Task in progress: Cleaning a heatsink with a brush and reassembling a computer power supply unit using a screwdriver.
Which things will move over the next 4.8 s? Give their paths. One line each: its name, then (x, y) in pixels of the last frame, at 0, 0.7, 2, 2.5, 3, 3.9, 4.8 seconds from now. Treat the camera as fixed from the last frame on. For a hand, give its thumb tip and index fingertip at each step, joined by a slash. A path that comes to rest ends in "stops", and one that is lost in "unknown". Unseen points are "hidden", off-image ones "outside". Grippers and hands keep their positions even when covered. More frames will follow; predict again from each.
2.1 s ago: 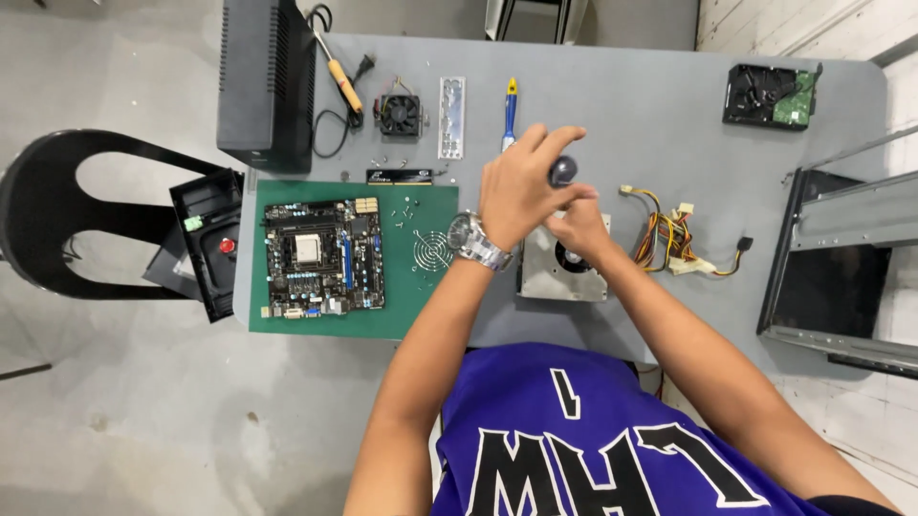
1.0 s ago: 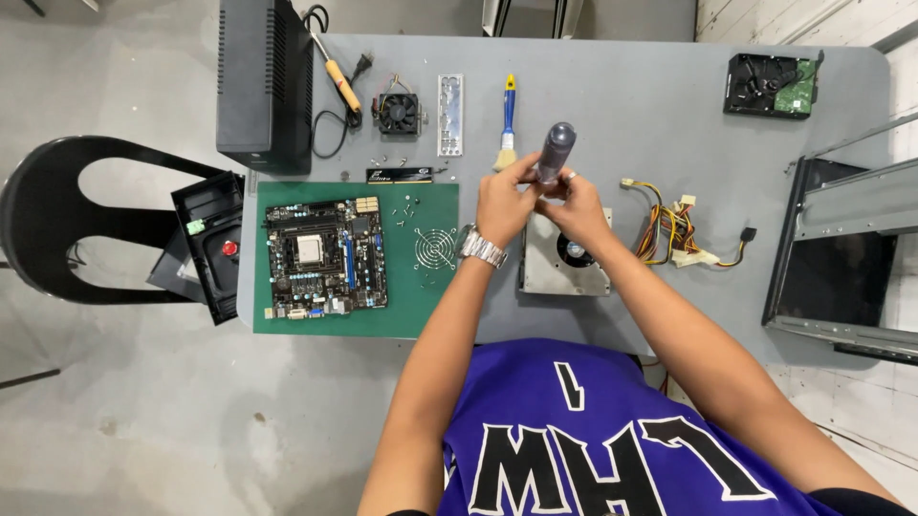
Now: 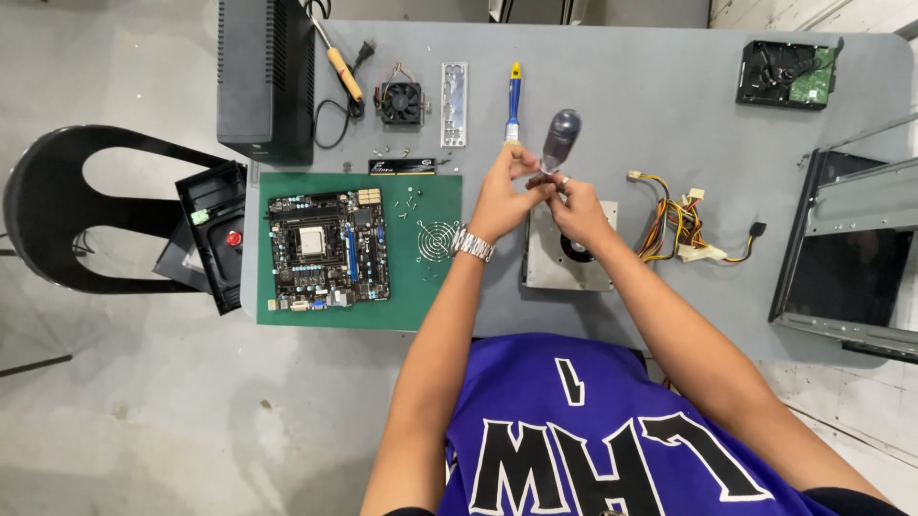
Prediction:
screwdriver with clear dark handle: (555, 151) (609, 159) (621, 250) (614, 251) (616, 258) (560, 269) (549, 264)
left hand: (554, 189)/(531, 164) (525, 209)/(530, 194) (433, 284)/(424, 280) (477, 294)/(475, 285) (528, 286)/(529, 271) (518, 285)/(524, 255) (545, 281)/(551, 258)
right hand: (545, 182)/(533, 185) (560, 188)/(558, 180) (562, 261)/(563, 257) (557, 263)/(557, 259) (560, 267)/(560, 262) (537, 276)/(524, 273) (539, 275)/(534, 280)

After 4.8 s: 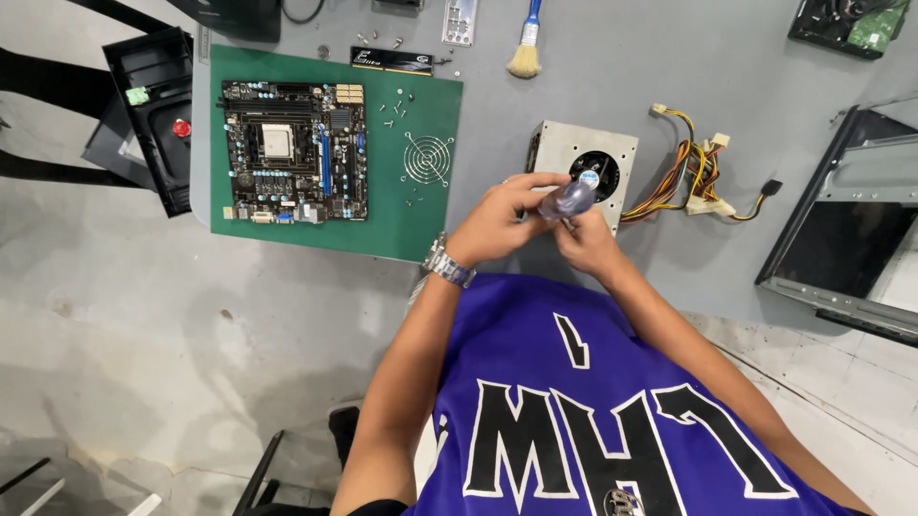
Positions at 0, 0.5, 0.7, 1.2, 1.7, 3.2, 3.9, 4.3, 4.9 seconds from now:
screwdriver with clear dark handle: (562, 204) (579, 188) (578, 197) (613, 181) (646, 173) (647, 179) (663, 189) (730, 227) (697, 263)
black power supply fan with blue-white label: (592, 176) (592, 176) (592, 176) (592, 176) (592, 176) (592, 176) (592, 176) (592, 176) (610, 165)
left hand: (559, 223)/(570, 197) (569, 218)/(573, 188) (565, 211)/(568, 197) (529, 219)/(522, 193) (524, 218)/(525, 211) (409, 198)/(409, 198) (406, 174)/(401, 175) (429, 114)/(424, 118) (590, 154)/(577, 112)
right hand: (547, 215)/(540, 220) (550, 208)/(545, 204) (548, 211)/(539, 205) (570, 201)/(561, 197) (581, 197)/(582, 190) (587, 207)/(590, 196) (611, 213)/(613, 206) (682, 252)/(691, 245) (664, 288)/(670, 287)

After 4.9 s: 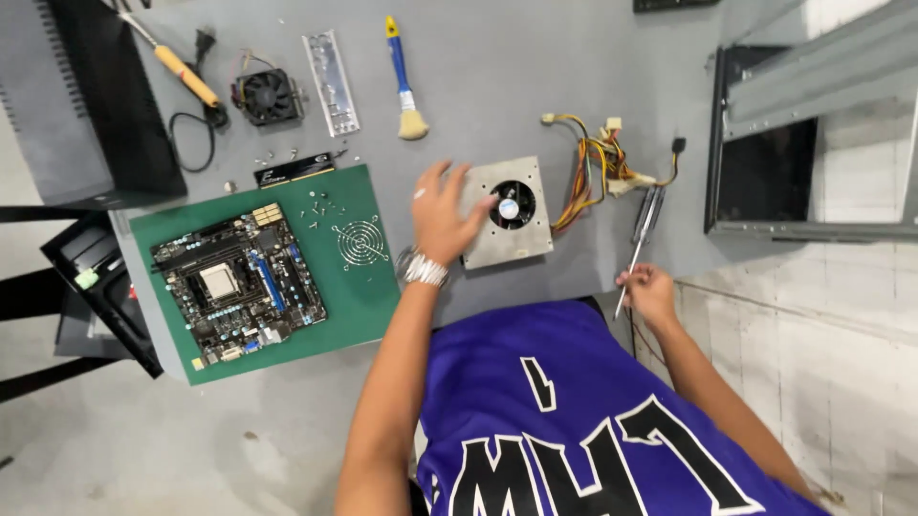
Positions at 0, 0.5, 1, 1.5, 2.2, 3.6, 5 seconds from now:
screwdriver with clear dark handle: (640, 244) (675, 215) (675, 215) (675, 215) (675, 215) (675, 215) (641, 277)
power supply unit with coloured cables: (502, 214) (499, 241) (503, 258) (519, 255) (510, 256) (504, 248) (515, 249)
grey metal power supply cover with round hole: (505, 212) (503, 239) (506, 257) (562, 240) (638, 136) (625, 113) (625, 113)
black power supply fan with blue-white label: (509, 206) (497, 226) (498, 246) (500, 245) (504, 244) (598, 182) (583, 177)
left hand: (490, 201)/(464, 170) (488, 216)/(454, 213) (482, 236)/(456, 232) (535, 273)/(487, 214) (529, 260)/(484, 225) (527, 293)/(502, 272) (512, 244)/(485, 233)
right hand: (623, 274)/(629, 270) (602, 249)/(605, 249) (533, 252)/(547, 246) (654, 229)/(608, 244) (685, 163)/(733, 123) (609, 182)/(611, 176) (649, 257)/(629, 217)

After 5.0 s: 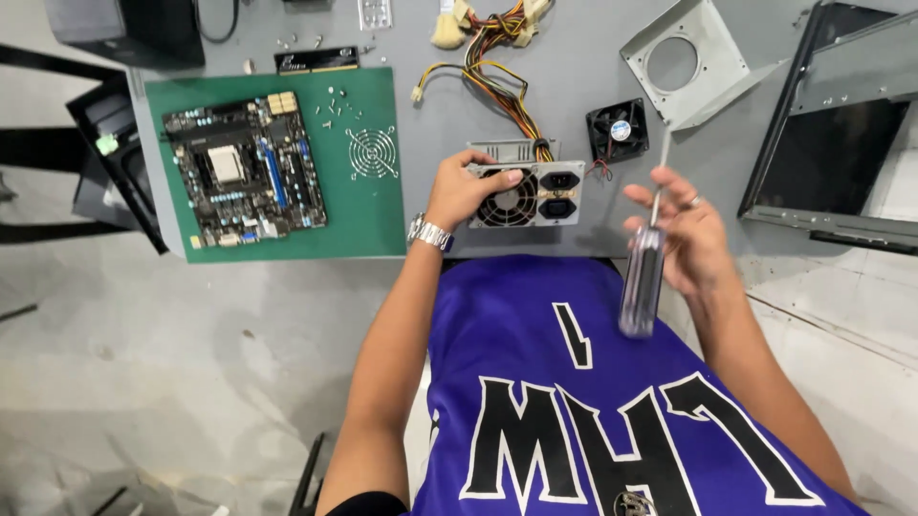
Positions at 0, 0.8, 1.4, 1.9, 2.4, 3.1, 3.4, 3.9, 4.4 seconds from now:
screwdriver with clear dark handle: (648, 244) (646, 199) (645, 183) (585, 177) (596, 167) (539, 127) (562, 192) (588, 130) (560, 147)
power supply unit with coloured cables: (525, 191) (516, 189) (515, 179) (508, 179) (516, 181) (524, 183) (521, 179) (528, 182) (533, 173)
left hand: (520, 180)/(496, 165) (508, 163)/(480, 157) (511, 162)/(491, 133) (537, 160)/(545, 150) (538, 158)/(543, 150) (537, 160)/(533, 153) (536, 163)/(535, 154) (540, 156)/(538, 150) (543, 147)/(542, 138)
right hand: (662, 220)/(652, 174) (594, 148)/(568, 185) (594, 145)/(566, 179) (528, 180)/(561, 131) (541, 160)/(576, 149) (542, 129)/(515, 129) (518, 231)/(540, 217) (559, 202)/(571, 174) (579, 87)/(540, 92)

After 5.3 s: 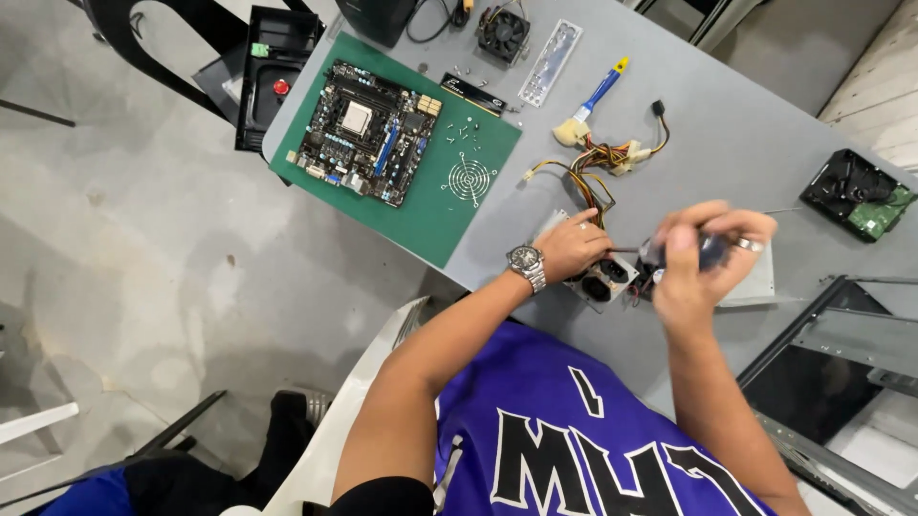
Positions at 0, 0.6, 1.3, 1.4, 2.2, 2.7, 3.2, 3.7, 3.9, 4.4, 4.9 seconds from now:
screwdriver with clear dark handle: (667, 251) (674, 243) (717, 263) (629, 285) (735, 302) (661, 260) (653, 241) (599, 198) (609, 160) (617, 198) (588, 206)
left hand: (610, 249)/(608, 249) (611, 251)/(611, 247) (611, 244)/(610, 237) (584, 197)/(589, 194) (575, 228)/(552, 233) (575, 226)/(548, 233) (575, 225)/(547, 232) (580, 225)/(574, 212) (578, 214)/(574, 212) (581, 217)/(583, 205) (584, 212)/(572, 197)
right hand: (676, 234)/(701, 229) (721, 235)/(691, 223) (689, 258)/(718, 237) (604, 282)/(635, 257) (712, 270)/(700, 286) (684, 258)/(666, 261) (686, 224)/(663, 237) (571, 189)/(586, 194) (579, 180)/(579, 174) (618, 191)/(596, 193) (594, 197)/(577, 188)

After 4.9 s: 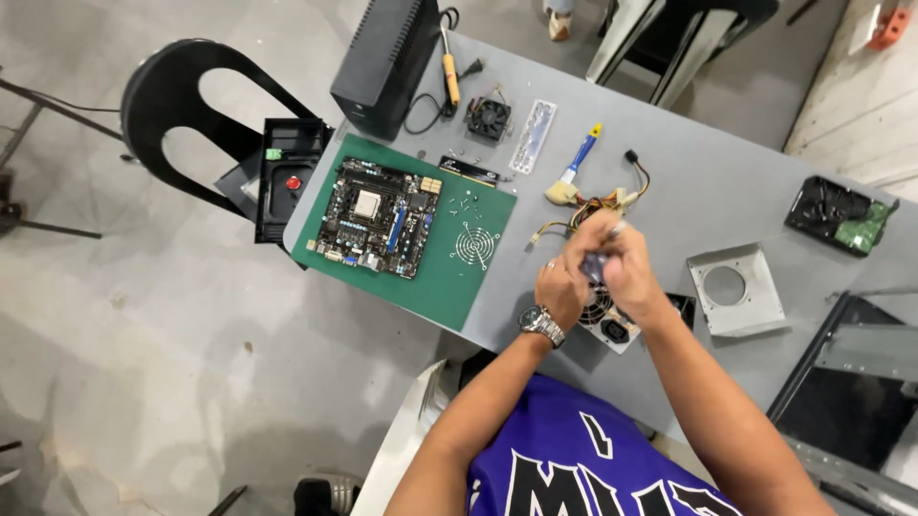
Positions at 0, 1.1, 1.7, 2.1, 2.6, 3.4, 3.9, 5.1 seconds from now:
screwdriver with clear dark handle: (594, 267) (643, 253) (644, 262) (651, 248) (638, 243) (619, 230) (635, 229) (632, 235)
left hand: (588, 266)/(576, 253) (611, 255)/(590, 264) (605, 257)/(587, 265) (605, 261)/(596, 254) (601, 258)/(591, 264) (604, 262)/(597, 261) (598, 269)/(594, 265) (604, 260)/(597, 267)
right hand: (598, 260)/(581, 252) (685, 219)/(632, 237) (681, 273)/(645, 236) (703, 212)/(641, 224) (595, 267)/(622, 237) (607, 257)/(613, 257) (620, 259)/(618, 245) (619, 258)/(614, 252)

